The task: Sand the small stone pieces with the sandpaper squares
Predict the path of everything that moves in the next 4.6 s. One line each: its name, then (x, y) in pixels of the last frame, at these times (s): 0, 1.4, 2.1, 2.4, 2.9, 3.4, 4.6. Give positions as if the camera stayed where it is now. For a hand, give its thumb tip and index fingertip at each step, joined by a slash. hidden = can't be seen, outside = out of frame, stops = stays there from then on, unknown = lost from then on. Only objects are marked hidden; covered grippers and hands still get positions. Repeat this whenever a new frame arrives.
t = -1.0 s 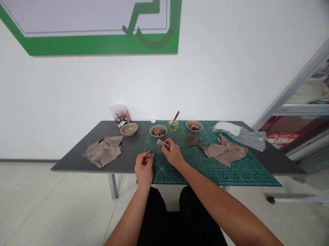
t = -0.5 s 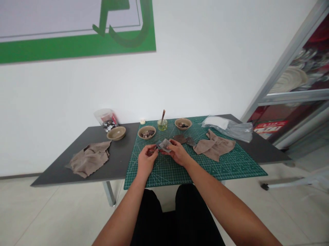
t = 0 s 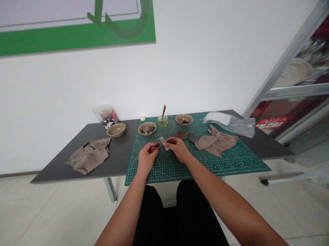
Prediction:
gray sandpaper square: (163, 143) (163, 148) (162, 147) (162, 148) (161, 149) (164, 145) (159, 145)
left hand: (160, 148)/(159, 145) (161, 150)/(162, 152) (162, 150)/(160, 151) (161, 150)/(159, 153) (160, 149)/(158, 154) (160, 148)/(157, 146) (157, 148)/(155, 146)
right hand: (163, 145)/(165, 144) (162, 145)/(162, 146) (161, 146)/(161, 146) (161, 147)/(161, 148) (161, 149)/(160, 149) (162, 145)/(167, 141) (163, 151)/(155, 143)

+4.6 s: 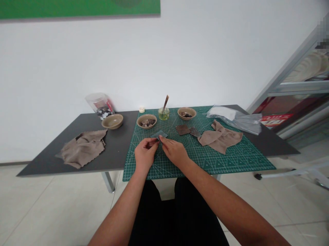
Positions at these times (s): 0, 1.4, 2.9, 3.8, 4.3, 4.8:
small dark stone piece: (156, 141) (157, 142) (147, 150) (148, 152) hidden hidden
gray sandpaper square: (159, 139) (159, 140) (150, 154) stops
left hand: (157, 143)/(156, 140) (159, 144)/(156, 147) (148, 151)/(150, 151) (146, 155)/(151, 150) (146, 155)/(151, 151) (145, 156)/(150, 147)
right hand: (163, 145)/(156, 137) (162, 146)/(155, 138) (150, 154)/(149, 153) (152, 154)/(151, 154) (152, 155)/(150, 155) (153, 153)/(153, 155)

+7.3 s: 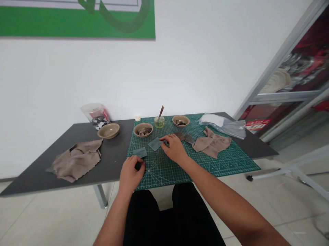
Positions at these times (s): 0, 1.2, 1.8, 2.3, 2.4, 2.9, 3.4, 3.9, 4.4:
small dark stone piece: (139, 164) (154, 155) stops
wooden-handled brushes: (161, 113) (162, 112) (162, 111) (162, 111) (162, 111) (162, 110) (164, 110) (164, 110) (174, 104)
left hand: (142, 164)/(142, 165) (157, 158)/(157, 153) stops
right hand: (164, 144)/(159, 142) (157, 112)/(157, 113) (158, 111)/(160, 113) (159, 112)/(160, 112) (159, 113)/(160, 114) (159, 111)/(161, 112) (161, 111)/(162, 114) (160, 111)/(162, 114) (171, 101)/(172, 106)

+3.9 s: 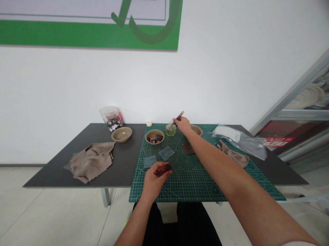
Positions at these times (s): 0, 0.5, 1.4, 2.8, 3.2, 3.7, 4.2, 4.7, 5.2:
wooden-handled brushes: (177, 118) (189, 114) (193, 161) (193, 163) (193, 163) (192, 164) (194, 163) (200, 128) (185, 128)
right hand: (174, 119)/(175, 121) (187, 111)/(187, 115) (196, 158)/(194, 159) (196, 159)/(194, 160) (197, 160)/(194, 160) (197, 161)/(193, 161) (198, 160)/(195, 161) (200, 126)/(196, 126) (179, 128)/(176, 128)

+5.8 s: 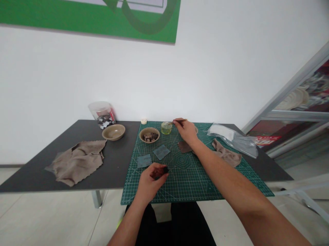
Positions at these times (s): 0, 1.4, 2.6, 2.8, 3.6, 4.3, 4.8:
small dark stone piece: (166, 169) (163, 167) (185, 127) (185, 127) hidden hidden hidden
wooden-handled brushes: (175, 122) (169, 120) stops
left hand: (168, 174)/(166, 169) (166, 170)/(163, 166) (166, 171)/(163, 163) (165, 171)/(164, 163) stops
right hand: (174, 121)/(173, 122) (167, 135)/(168, 133) (184, 129)/(184, 128) (183, 129)/(183, 128) (183, 129)/(185, 126) (155, 136)/(152, 135) (143, 138)/(144, 136)

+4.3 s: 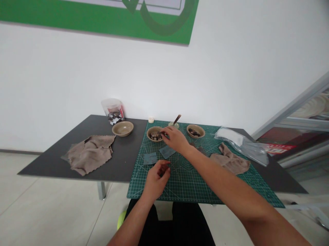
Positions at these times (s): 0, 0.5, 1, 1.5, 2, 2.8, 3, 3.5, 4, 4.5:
small brown stone piece: hidden hidden (155, 127) (169, 163) (170, 171) (167, 168) stops
brown sandpaper square: (191, 148) (191, 148) (191, 148) (191, 148) (191, 148) (191, 148) (191, 148) (194, 148) (197, 153) (197, 153)
small dark sandpaper piece: (202, 153) (202, 153) (202, 153) (202, 153) (202, 153) (202, 153) (202, 152) (200, 151) (207, 149) (189, 145)
left hand: (169, 169)/(170, 165) (169, 170)/(171, 166) (168, 169)/(170, 166) (170, 168)/(166, 155) (175, 174)/(172, 170) (172, 169)/(169, 163) stops
right hand: (163, 136)/(159, 134) (150, 136)/(151, 135) (152, 130)/(154, 127) (171, 162)/(172, 161) (184, 174)/(181, 173) (207, 169)/(207, 169) (201, 159)/(204, 148) (205, 154)/(201, 153) (207, 151)/(206, 150) (190, 149)/(189, 148)

